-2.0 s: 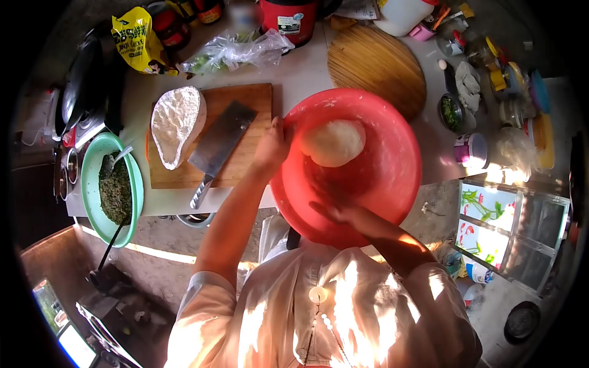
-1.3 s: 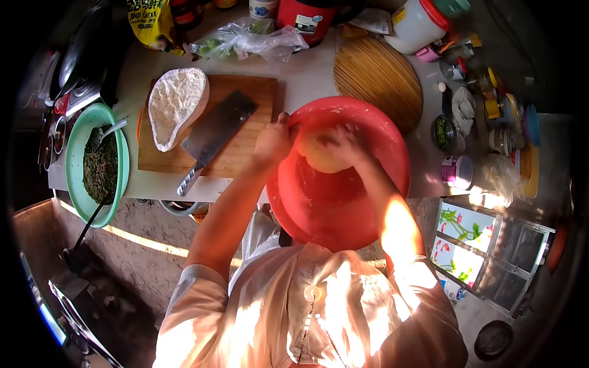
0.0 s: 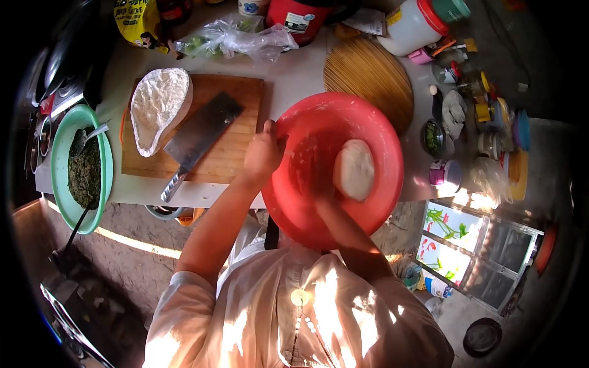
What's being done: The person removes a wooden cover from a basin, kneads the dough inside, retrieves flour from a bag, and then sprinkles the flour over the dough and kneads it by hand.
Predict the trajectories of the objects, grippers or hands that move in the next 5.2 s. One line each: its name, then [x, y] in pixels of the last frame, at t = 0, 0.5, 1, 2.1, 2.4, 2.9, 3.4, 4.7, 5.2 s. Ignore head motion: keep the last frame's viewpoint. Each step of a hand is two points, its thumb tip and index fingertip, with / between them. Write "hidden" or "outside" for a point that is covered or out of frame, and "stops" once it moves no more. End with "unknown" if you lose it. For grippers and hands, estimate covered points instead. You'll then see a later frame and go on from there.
ball of dough: [354, 170] [354, 170] [354, 170] [354, 170] [354, 170] [354, 170] [354, 170] [309, 179] [304, 170]
right hand: [300, 169]/[311, 148] [299, 165]/[307, 146] [304, 153]/[313, 137] [297, 163]/[304, 146] [292, 170]/[302, 151] [320, 152]/[325, 142] [294, 163]/[301, 145] [307, 157]/[314, 138] [303, 131]/[307, 131]

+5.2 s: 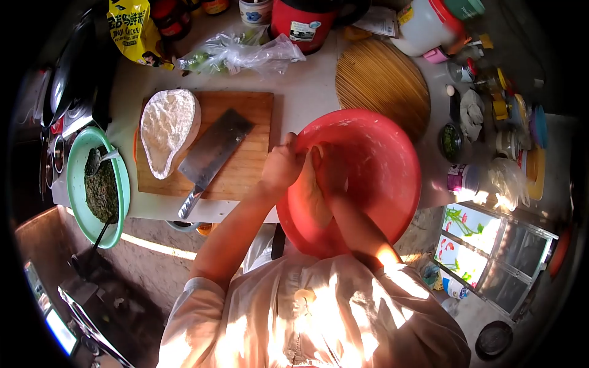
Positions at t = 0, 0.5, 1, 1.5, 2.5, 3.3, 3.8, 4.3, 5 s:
red plastic basin: [348, 183] [346, 193] [342, 189] [343, 196] [345, 195] [348, 188] stops
ball of dough: [318, 188] [323, 204] [326, 194] [324, 209] [326, 202] [334, 195] [331, 199] [330, 213] [350, 191]
left hand: [304, 149]/[293, 145] [303, 150]/[293, 141] [304, 153]/[292, 144] [311, 147]/[301, 134] [317, 144]/[306, 131] [322, 141]/[312, 125] [297, 171]/[291, 163] [296, 163]/[290, 155] [296, 160]/[290, 152]
right hand: [316, 148]/[321, 147] [325, 178]/[334, 186] [304, 176]/[311, 174] [329, 184]/[328, 170] [324, 172]/[333, 180] [328, 157]/[329, 157] [343, 194]/[356, 189] [338, 220]/[348, 205] [315, 195]/[315, 175]

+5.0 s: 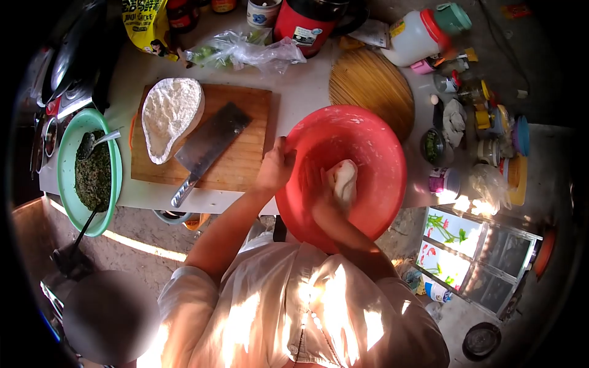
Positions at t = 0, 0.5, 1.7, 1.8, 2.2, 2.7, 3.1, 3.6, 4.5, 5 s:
red plastic basin: [341, 179] [342, 173] [344, 176] [343, 174] [346, 169] [346, 174] [346, 168] [345, 176] [346, 177] [348, 180]
ball of dough: [340, 185] [341, 179] [325, 195] [326, 192] [332, 177] [329, 205] [330, 183] [331, 199] stops
left hand: [293, 151]/[287, 143] [293, 144]/[286, 133] [297, 143]/[291, 133] [297, 143]/[292, 134] [298, 143]/[294, 131] [301, 141]/[296, 133] [301, 143]/[298, 131] [302, 140]/[295, 130] [302, 141]/[294, 131] [295, 166]/[285, 162]
right hand: [307, 187]/[307, 169] [307, 190]/[308, 173] [318, 191]/[327, 173] [317, 193]/[323, 173] [322, 147]/[329, 150] [320, 203]/[328, 191] [320, 165]/[322, 159] [324, 186]/[327, 179] [329, 180]/[329, 164] [339, 217]/[340, 198]

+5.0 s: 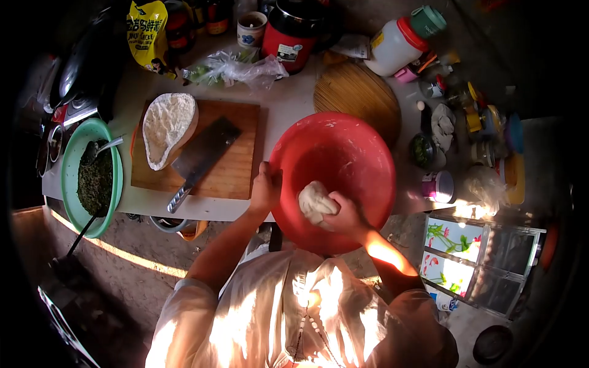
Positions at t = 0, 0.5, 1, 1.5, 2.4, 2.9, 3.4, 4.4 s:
ball of dough: [318, 203] [310, 188] [314, 186] [324, 175] [320, 183] [309, 205] [317, 184] [316, 190]
left hand: [280, 171]/[271, 168] [275, 214]/[272, 217] [289, 148]/[277, 145] [289, 147]/[278, 147] [288, 151]/[276, 152] [291, 155]/[279, 155] stops
right hand: [324, 218]/[325, 200] [326, 176]/[332, 169] [303, 163]/[320, 155] [332, 142]/[335, 148] [323, 153]/[328, 156] [315, 192]/[325, 196] [316, 156]/[323, 156] [318, 165]/[323, 162]

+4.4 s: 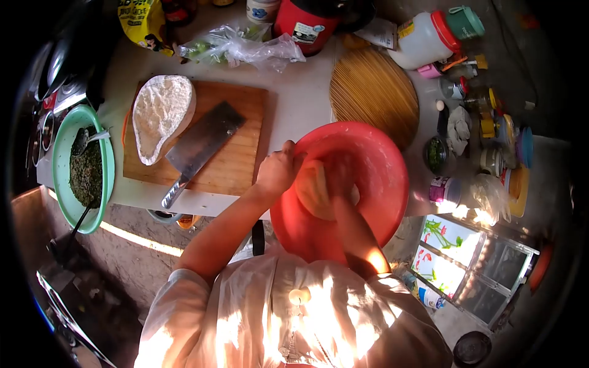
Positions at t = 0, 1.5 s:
ball of dough: [324, 190] [319, 215]
right hand: [329, 162]/[335, 159] [319, 231]/[326, 206]

